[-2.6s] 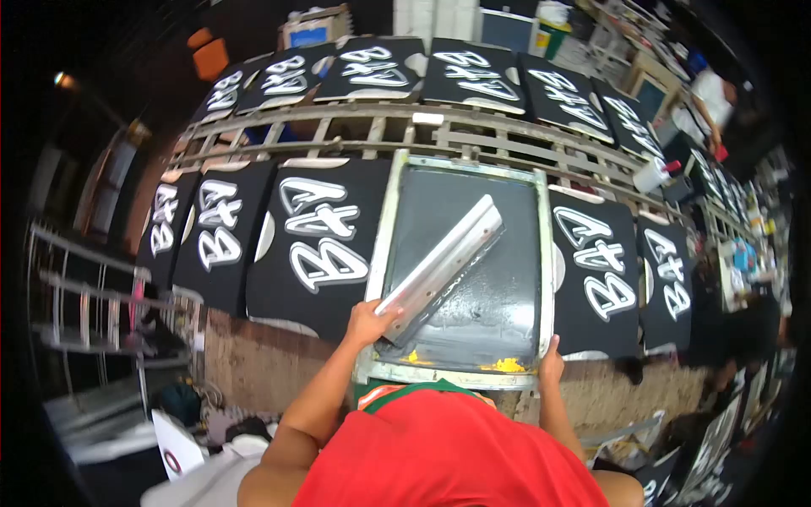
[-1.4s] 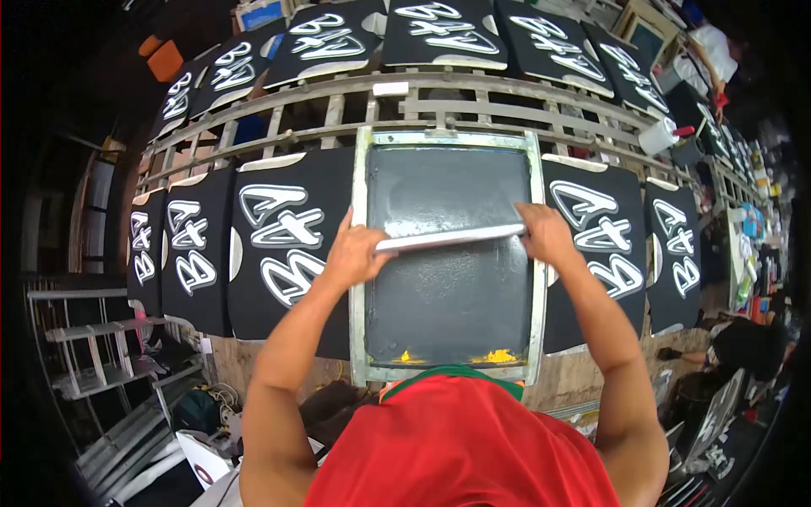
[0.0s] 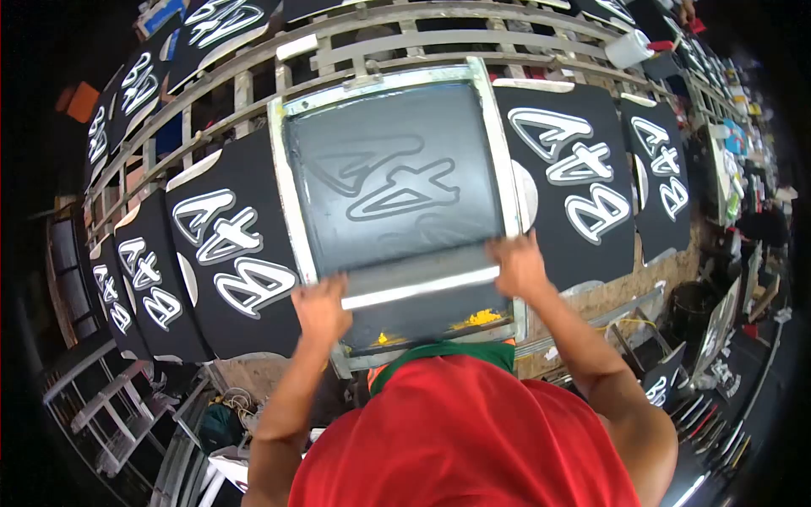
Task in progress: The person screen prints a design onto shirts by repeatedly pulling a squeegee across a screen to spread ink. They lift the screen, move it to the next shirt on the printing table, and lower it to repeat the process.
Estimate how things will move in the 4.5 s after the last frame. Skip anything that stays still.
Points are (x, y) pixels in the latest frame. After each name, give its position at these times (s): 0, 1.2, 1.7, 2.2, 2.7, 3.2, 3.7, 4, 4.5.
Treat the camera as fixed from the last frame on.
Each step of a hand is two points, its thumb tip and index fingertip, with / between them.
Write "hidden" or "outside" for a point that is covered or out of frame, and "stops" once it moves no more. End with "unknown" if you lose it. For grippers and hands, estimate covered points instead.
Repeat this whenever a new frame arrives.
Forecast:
aluminum-handled squeegee: (421, 281) (403, 200) (414, 253) (397, 203) (377, 102) (377, 100) (378, 98) (382, 115) (424, 336)
left hand: (337, 301)/(341, 274) (316, 223)/(321, 198) (330, 276)/(333, 251) (303, 225)/(304, 207) (290, 133)/(296, 116) (288, 124)/(295, 109) (291, 125)/(297, 106) (294, 141)/(297, 129) (346, 349)/(350, 334)
right hand: (503, 266)/(489, 243) (492, 190)/(477, 168) (499, 241)/(485, 219) (496, 188)/(491, 174) (464, 94)/(461, 82) (463, 92)/(458, 81) (462, 89)/(457, 78) (466, 102)/(460, 91) (505, 323)/(498, 309)

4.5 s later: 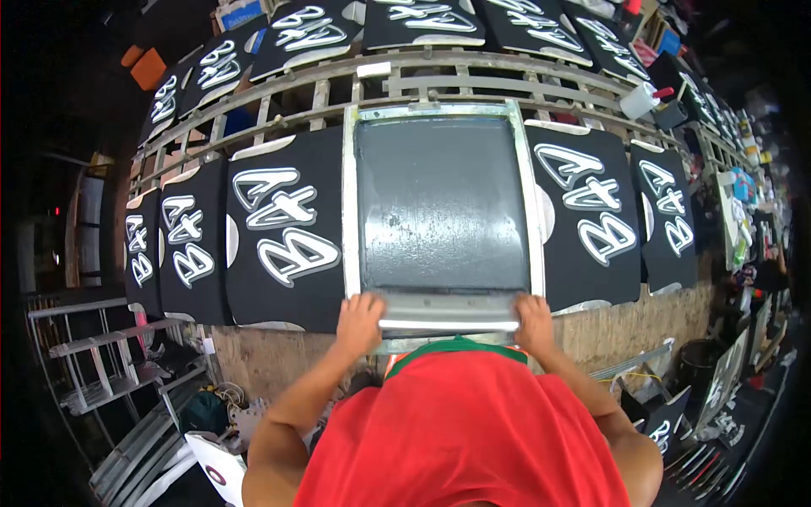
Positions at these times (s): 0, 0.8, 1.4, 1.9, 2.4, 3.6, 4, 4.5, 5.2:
metal-framed printing screen: (444, 215) (456, 219) (589, 225) (589, 219) (580, 209) stops
aluminum-handled squeegee: (449, 316) (414, 232) (601, 234) (599, 219) (591, 224) (609, 250) (593, 166) (612, 280) (607, 229)
left hand: (374, 319)/(382, 304) (389, 292)/(377, 288) (582, 278)/(559, 272) (584, 265)/(562, 261) (574, 268)/(553, 266) (561, 255)/(566, 233) (548, 158)/(552, 147) (561, 283)/(568, 259) (561, 232)/(564, 216)
right hand: (520, 316)/(516, 301) (562, 293)/(548, 304) (664, 275)/(649, 285) (659, 275)/(651, 280) (650, 270)/(644, 280) (643, 248)/(636, 231) (630, 173)/(622, 160) (648, 271)/(639, 257) (644, 231)/(634, 218)

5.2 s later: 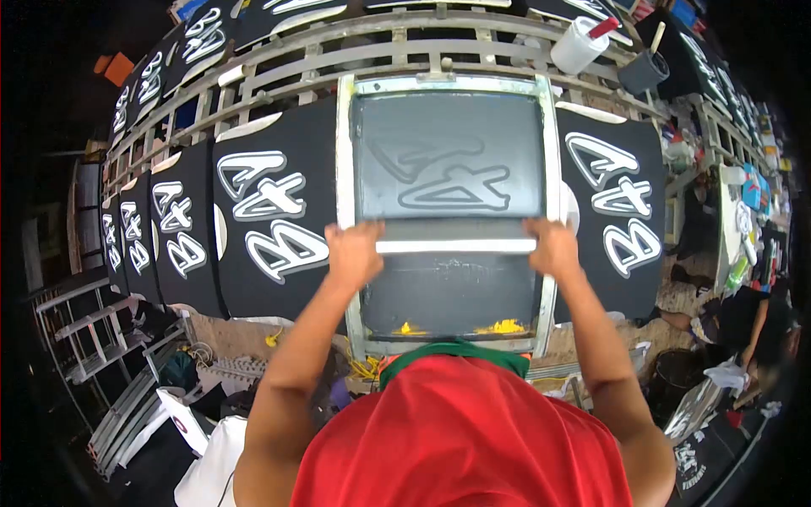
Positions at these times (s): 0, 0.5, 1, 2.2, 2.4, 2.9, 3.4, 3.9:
aluminum-handled squeegee: (455, 241) (453, 160) (454, 292) (451, 97) (453, 97) (455, 186) (465, 329) (419, 240)
left hand: (367, 245)/(379, 224) (363, 165)/(376, 145) (373, 296)/(383, 272) (372, 106)/(375, 82) (371, 100)/(377, 82) (364, 186)/(371, 175) (381, 341)/(381, 327) (379, 294)/(363, 283)
right hand: (539, 244)/(526, 223) (535, 166)/(524, 145) (537, 297)/(527, 274) (527, 110)/(525, 90) (528, 107)/(526, 91) (537, 195)/(531, 181) (545, 339)/(578, 318) (567, 304)/(555, 306)

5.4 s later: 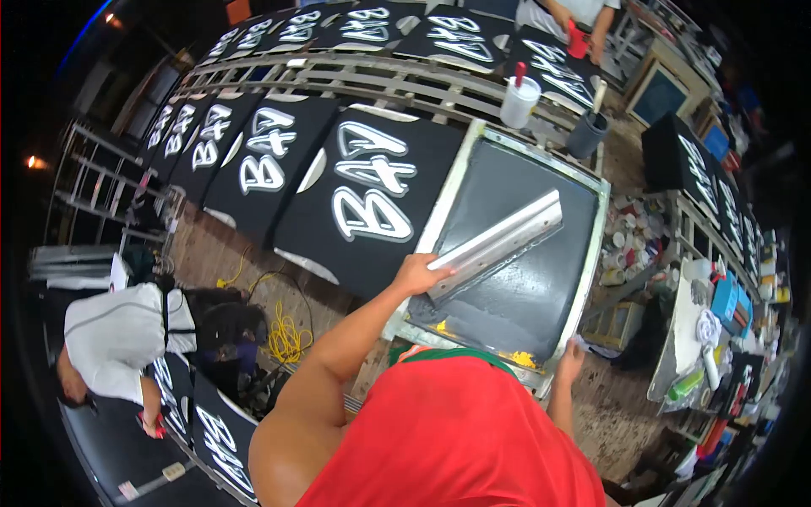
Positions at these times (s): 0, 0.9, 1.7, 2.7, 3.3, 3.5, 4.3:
aluminum-handled squeegee: (495, 247) (543, 165) (507, 279) (541, 226) (545, 185) (554, 175) (547, 289)
left hand: (452, 268)/(434, 261) (485, 141)/(492, 137) (437, 265)/(441, 260) (512, 169)/(527, 164) (491, 172)/(498, 160) (498, 157)/(506, 148) (529, 218)/(543, 224)
right hand: (573, 334)/(579, 336) (588, 191)/(589, 184) (567, 295)/(560, 281) (550, 291)/(566, 265) (597, 207)/(594, 199) (602, 200)/(598, 193) (554, 354)/(562, 338)

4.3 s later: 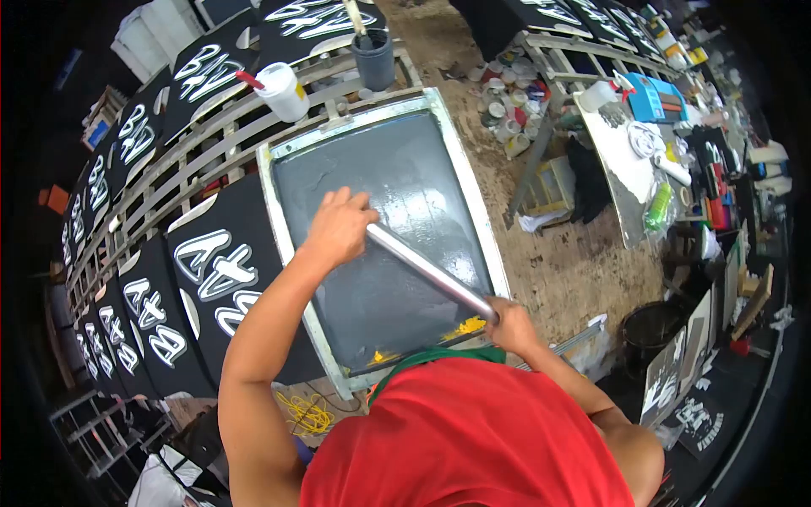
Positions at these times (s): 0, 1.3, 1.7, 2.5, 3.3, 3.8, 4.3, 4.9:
aluminum-handled squeegee: (431, 271) (360, 169) (410, 328) (417, 338) (419, 342) (353, 151) (421, 348) (353, 137)
left hand: (355, 226)/(374, 217) (289, 198)/(295, 178) (332, 345)/(338, 322) (344, 361)/(348, 339) (346, 365)/(350, 346) (283, 180)/(287, 164) (349, 372)/(351, 351) (285, 165)/(282, 148)
right hand: (491, 315)/(488, 292) (432, 148)/(422, 138) (488, 302)/(471, 288) (487, 321)/(478, 300) (490, 318)/(480, 301) (427, 129)/(416, 120) (493, 323)/(485, 311) (419, 126)/(420, 110)

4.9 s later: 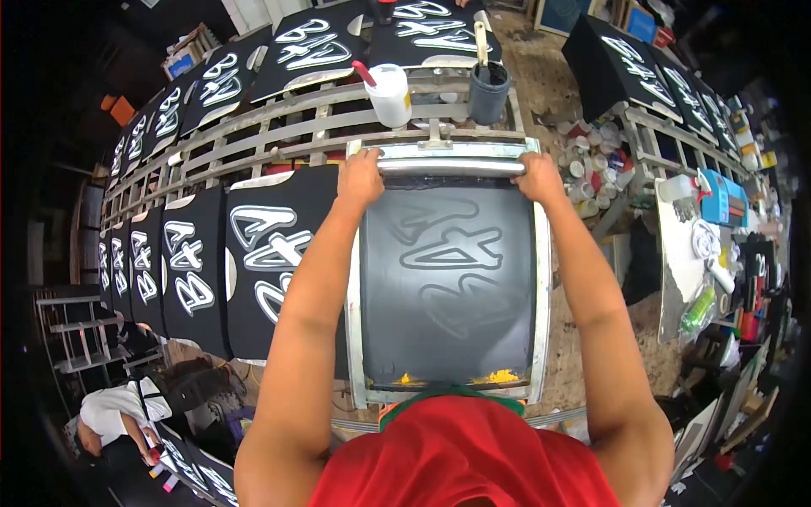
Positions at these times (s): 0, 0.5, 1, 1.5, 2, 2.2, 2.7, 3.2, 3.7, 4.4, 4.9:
metal-framed printing screen: (449, 267) (449, 267) (449, 267) (449, 267) (454, 277) (447, 288) (297, 399) (340, 453) (383, 499) outside outside
aluminum-handled squeegee: (451, 166) (447, 163) (447, 172) (448, 381) (419, 312) (405, 306) (259, 429) (321, 492) outside outside outside
left hand: (377, 171)/(378, 153) (371, 170)/(376, 147) (370, 178)/(376, 166) (372, 381)/(380, 368) (374, 358)/(365, 346) (370, 361)/(359, 349) (286, 480)/(284, 473) outside outside outside outside
right hand: (515, 176)/(520, 160) (517, 174)/(516, 154) (524, 178)/(519, 168) (519, 383)/(521, 366) (560, 336)/(543, 340) (550, 351)/(550, 361) (387, 381)/(404, 379) (393, 392)/(413, 389) (384, 437)/(402, 417) outside/(402, 496) outside/(405, 501)

